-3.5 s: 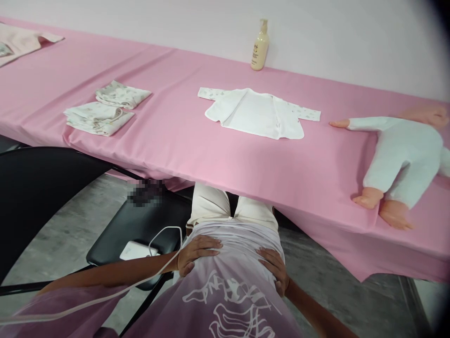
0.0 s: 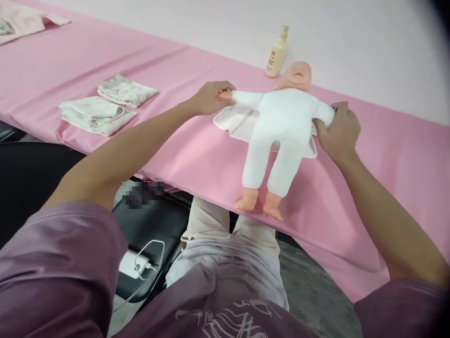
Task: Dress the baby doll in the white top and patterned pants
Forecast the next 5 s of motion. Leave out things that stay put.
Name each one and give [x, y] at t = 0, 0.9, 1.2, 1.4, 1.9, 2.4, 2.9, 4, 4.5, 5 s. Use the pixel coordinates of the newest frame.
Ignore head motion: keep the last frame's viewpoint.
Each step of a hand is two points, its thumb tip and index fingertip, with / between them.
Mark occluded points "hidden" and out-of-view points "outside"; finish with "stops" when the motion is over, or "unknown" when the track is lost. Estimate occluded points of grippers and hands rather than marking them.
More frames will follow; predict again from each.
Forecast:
baby doll with white body: [284, 119] [286, 125] [286, 125] [286, 125] [284, 122] [283, 119] [285, 119] [289, 122] [289, 120] [272, 110]
white baby top: [246, 124] [246, 124] [246, 124] [246, 124] [246, 124] [253, 125] [255, 125] [255, 123] [255, 121] [253, 119]
left hand: [238, 101]/[238, 96] [240, 111]/[243, 104] [241, 111]/[242, 104] [241, 112]/[242, 106] [252, 94]/[248, 85] [251, 116]/[246, 110] [245, 104]/[244, 106] [249, 102]/[245, 103] stops
right hand: [316, 123]/[330, 109] [313, 130]/[321, 119] [309, 133]/[319, 122] [308, 135]/[316, 122] [257, 100]/[257, 85] [259, 91]/[261, 73] [250, 91]/[252, 92] [322, 123]/[325, 109] [301, 137]/[311, 120] [295, 113]/[298, 103]

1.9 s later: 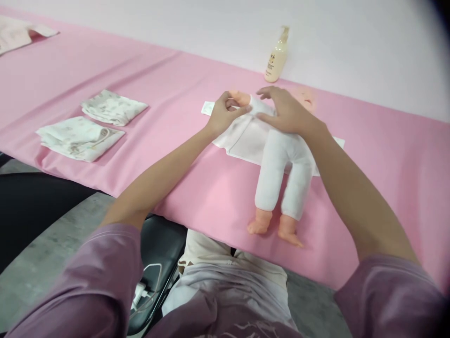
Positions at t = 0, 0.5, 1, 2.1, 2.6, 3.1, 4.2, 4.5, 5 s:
baby doll with white body: [290, 144] [288, 140] [290, 139] [294, 138] [293, 136] [274, 126] [262, 123] [259, 130] [258, 132]
white baby top: [253, 140] [253, 140] [255, 140] [255, 139] [255, 136] [253, 134] [284, 150] [286, 152] [288, 154]
left hand: [251, 107]/[246, 97] [251, 128]/[245, 121] [243, 115]/[243, 117] [248, 113]/[243, 115] [247, 113]/[244, 116] [245, 111]/[243, 112] [250, 103]/[245, 102] [295, 135]/[303, 116] unknown
right hand: [257, 116]/[256, 97] [258, 105]/[261, 83] [248, 105]/[251, 103] [332, 137]/[334, 121] [307, 151]/[317, 130] [300, 126]/[303, 113] [297, 140]/[305, 135] [310, 136]/[312, 127] [296, 134]/[298, 133]

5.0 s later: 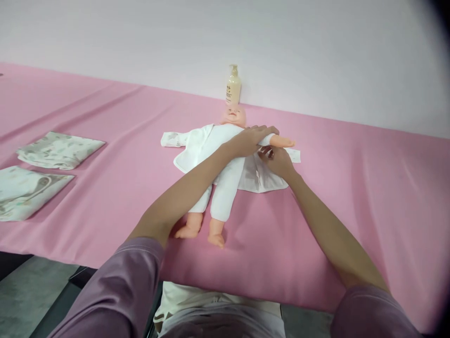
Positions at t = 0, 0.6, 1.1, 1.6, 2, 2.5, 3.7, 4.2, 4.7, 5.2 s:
baby doll with white body: [224, 157] [223, 160] [213, 151] [212, 149] [212, 149] [214, 150] [215, 146] [222, 143] [241, 148] [240, 148]
white baby top: [255, 173] [257, 172] [252, 170] [252, 169] [252, 169] [252, 170] [244, 159] [249, 157] [267, 156] [267, 155]
right hand: [259, 153]/[261, 151] [260, 150]/[261, 152] [268, 150]/[271, 153] [270, 148]/[272, 153] [267, 151]/[273, 153] [263, 146]/[267, 149] [258, 156]/[257, 147] [252, 152]/[249, 141] [272, 151]/[273, 146] [273, 179]/[270, 170]

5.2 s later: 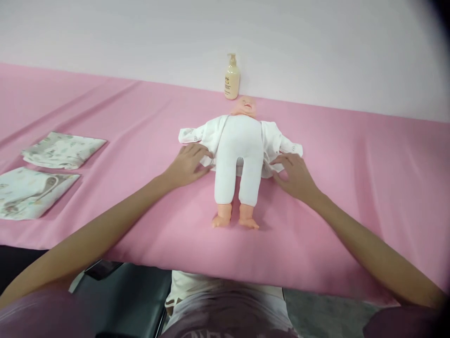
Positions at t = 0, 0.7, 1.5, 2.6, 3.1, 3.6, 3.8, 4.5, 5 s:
white baby top: [269, 147] [269, 151] [271, 154] [271, 153] [272, 152] [272, 153] [272, 153] [274, 154] [272, 158]
left hand: [212, 165]/[211, 158] [208, 162]/[206, 155] [197, 147]/[188, 142] [196, 144]/[192, 136] [175, 138]/[174, 137] unknown
right hand: [275, 171]/[271, 163] [280, 166]/[283, 163] [295, 155]/[305, 155] [293, 156]/[293, 148] [308, 153]/[303, 153] [307, 154]/[308, 145] [294, 156]/[295, 152] [287, 162]/[295, 164] [295, 163]/[296, 161]

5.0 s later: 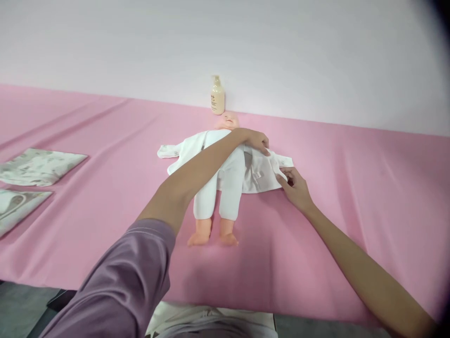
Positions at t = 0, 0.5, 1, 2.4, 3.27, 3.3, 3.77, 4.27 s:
left hand: [268, 156]/[268, 150] [263, 151]/[257, 147] [271, 140]/[268, 138] [261, 140]/[258, 139] [266, 142]/[257, 141] [266, 142]/[258, 140] [269, 141]/[256, 137] [263, 128]/[267, 128]
right hand: [276, 174]/[279, 173] [278, 173]/[281, 173] [278, 173]/[281, 174] [280, 183]/[279, 178] stops

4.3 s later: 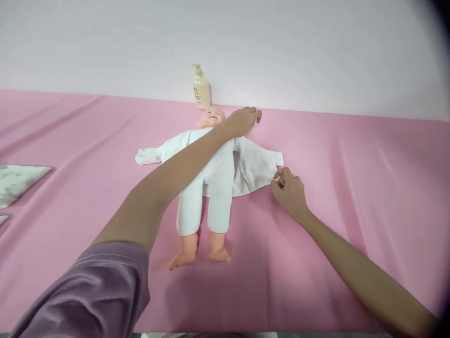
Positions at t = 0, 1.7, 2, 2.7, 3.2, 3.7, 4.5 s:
white baby top: [249, 168] [249, 163] [249, 163] [246, 166] [243, 169] [178, 163] [184, 165]
right hand: [276, 183]/[276, 180] [265, 181]/[272, 182] [265, 182]/[273, 180] [260, 190]/[257, 183] [256, 199]/[250, 196] [211, 151]/[205, 145] [197, 131]/[195, 136]

